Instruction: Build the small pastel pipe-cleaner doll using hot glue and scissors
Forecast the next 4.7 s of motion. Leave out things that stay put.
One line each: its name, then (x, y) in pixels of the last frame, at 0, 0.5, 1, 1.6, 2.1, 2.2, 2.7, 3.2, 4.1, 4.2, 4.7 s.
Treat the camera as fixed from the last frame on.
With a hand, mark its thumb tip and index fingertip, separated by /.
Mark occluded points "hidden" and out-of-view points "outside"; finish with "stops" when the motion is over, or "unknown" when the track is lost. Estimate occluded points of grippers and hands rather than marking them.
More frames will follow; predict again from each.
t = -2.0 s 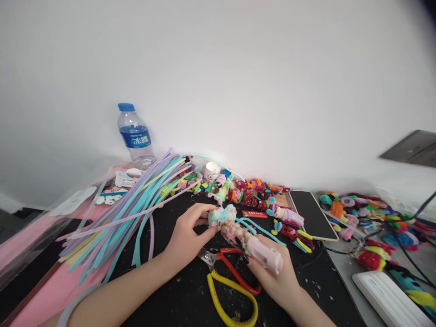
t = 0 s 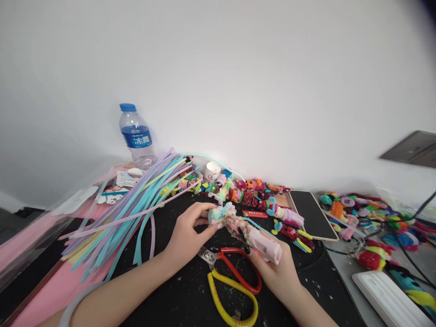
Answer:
pastel pipe-cleaner doll: (221, 214) (218, 207) (220, 211) (222, 213) (217, 205) (216, 205) (220, 210) (227, 220) (228, 223) (228, 224) (236, 238)
pink hot glue gun: (255, 238) (274, 224) (287, 204) (273, 207) (275, 211) stops
long light-blue pipe cleaner piece: (258, 227) (258, 227) (258, 227) (258, 227) (238, 228) (239, 225) (247, 221) (253, 226) (262, 221) (266, 221) (247, 236)
short light-blue pipe cleaner piece: hidden (236, 221) (236, 221) (236, 221) (224, 222) (226, 234) (239, 243) (239, 243) (239, 243) (239, 243) hidden
left hand: (217, 223)/(218, 210) (213, 212)/(210, 203) (215, 217)/(212, 205) (218, 219)/(215, 207) (213, 211)/(210, 201) (212, 210)/(209, 201) (215, 213)/(213, 203) (223, 223)/(221, 212) (223, 228)/(223, 215) (224, 230)/(224, 215) (229, 242)/(232, 226)
right hand: (250, 247)/(247, 247) (267, 232)/(265, 222) (288, 215)/(293, 202) (279, 221)/(280, 201) (248, 231)/(239, 222) (254, 229)/(246, 221) (260, 225)/(251, 218) (256, 229)/(246, 218) (273, 222)/(269, 221) (276, 224)/(273, 229) (257, 236)/(258, 246)

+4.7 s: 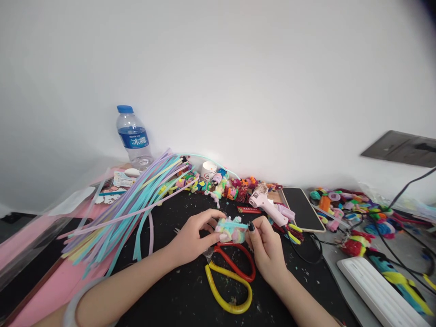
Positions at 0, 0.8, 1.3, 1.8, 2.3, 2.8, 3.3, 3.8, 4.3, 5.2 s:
long light-blue pipe cleaner piece: (240, 226) (238, 227) (236, 226) (235, 225) (235, 226) (234, 225) (234, 221) (234, 220) (233, 218) (231, 217)
left hand: (224, 235)/(227, 220) (223, 236)/(227, 222) (222, 234)/(225, 222) (220, 233)/(223, 221) (221, 231)/(222, 222) (221, 231)/(222, 223) (221, 228)/(221, 221) (220, 226)/(219, 219) (219, 223)/(217, 216) (217, 219)/(214, 214)
right hand: (250, 228)/(251, 237) (247, 229)/(248, 238) (245, 228)/(246, 232) (245, 229)/(246, 236) (245, 229)/(246, 237) (244, 228)/(246, 236) (246, 226)/(243, 225) (249, 225)/(245, 228) (247, 225)/(240, 225) (245, 226)/(237, 223)

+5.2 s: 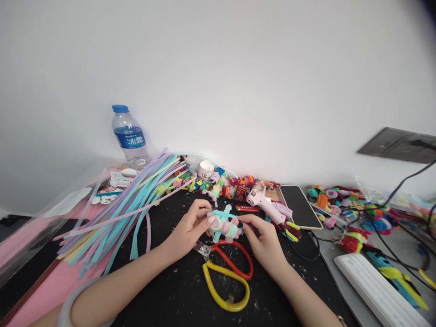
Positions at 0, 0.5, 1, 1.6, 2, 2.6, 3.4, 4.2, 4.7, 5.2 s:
right hand: (243, 224)/(235, 222) (239, 226)/(232, 228) (240, 225)/(233, 226) (240, 225)/(233, 226) (241, 225)/(233, 224) (241, 226)/(232, 223) (240, 227)/(233, 232) (239, 229)/(231, 231) (241, 228)/(232, 227) (238, 229)/(233, 239)

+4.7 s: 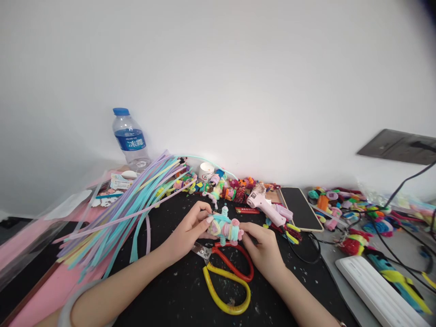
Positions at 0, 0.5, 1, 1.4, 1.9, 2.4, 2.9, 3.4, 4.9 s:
pastel pipe-cleaner doll: (225, 229) (226, 230) (225, 231) (225, 232) (225, 233) (224, 233) (217, 221) (219, 224) (229, 228)
long light-blue pipe cleaner piece: (229, 221) (229, 222) (229, 223) (229, 223) (229, 224) (228, 224) (233, 230) (236, 255) (224, 250)
right hand: (241, 231)/(232, 229) (239, 232)/(233, 242) (239, 232)/(231, 239) (239, 233)/(232, 241) (238, 234)/(235, 248) (238, 234)/(234, 246) (238, 236)/(236, 250) (234, 241)/(235, 259) (232, 242)/(235, 265)

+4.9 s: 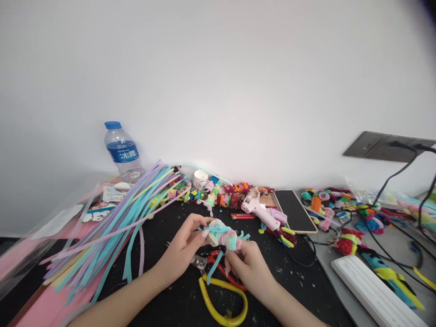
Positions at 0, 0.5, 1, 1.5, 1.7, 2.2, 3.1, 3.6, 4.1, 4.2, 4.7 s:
pastel pipe-cleaner doll: (222, 236) (217, 234) (221, 249) (222, 249) (222, 248) stops
long light-blue pipe cleaner piece: (218, 259) (235, 256) (237, 261) (232, 245) (231, 244) (241, 260) stops
right hand: (226, 250)/(230, 274) (229, 242)/(230, 252) (230, 241)/(233, 241) (229, 238)/(235, 247) (229, 238)/(236, 249) (230, 239)/(238, 254) (230, 238)/(237, 252) (230, 238)/(237, 253) (230, 240)/(237, 254) (230, 240)/(237, 254) (233, 237)/(238, 249)

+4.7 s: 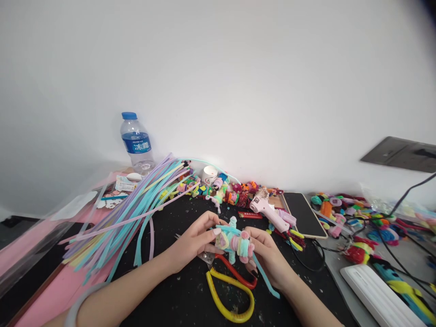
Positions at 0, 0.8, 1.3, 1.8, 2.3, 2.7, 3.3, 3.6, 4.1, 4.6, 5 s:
pastel pipe-cleaner doll: (234, 243) (235, 253) (235, 253) (236, 254) (235, 253) (235, 254) (231, 238) (230, 234) (227, 227) (226, 222) (231, 238)
pink hot glue gun: (268, 210) (268, 210) (268, 210) (268, 210) (268, 210) (268, 210) (266, 207) (290, 200) (289, 217) (269, 224) (264, 227)
long light-blue pipe cleaner piece: (254, 256) (257, 251) (258, 251) (258, 252) (259, 252) (258, 246) (249, 232) (246, 227) (244, 222) (234, 208) (237, 215)
left hand: (222, 230)/(222, 227) (224, 241)/(230, 239) (223, 241)/(229, 238) (223, 244)/(229, 240) (223, 243)/(230, 242) (224, 242)/(229, 242) (216, 231)/(223, 228) (214, 229)/(221, 226) (212, 224)/(219, 220) (208, 224)/(215, 220) (216, 234)/(223, 232)
right hand: (244, 235)/(248, 248) (248, 235)/(254, 250) (247, 235)/(254, 249) (246, 235)/(254, 250) (248, 236)/(255, 253) (251, 232)/(256, 249) (271, 217)/(272, 205) (285, 212)/(285, 203) (298, 226)/(275, 228) (270, 227)/(260, 235) (267, 230)/(259, 240)

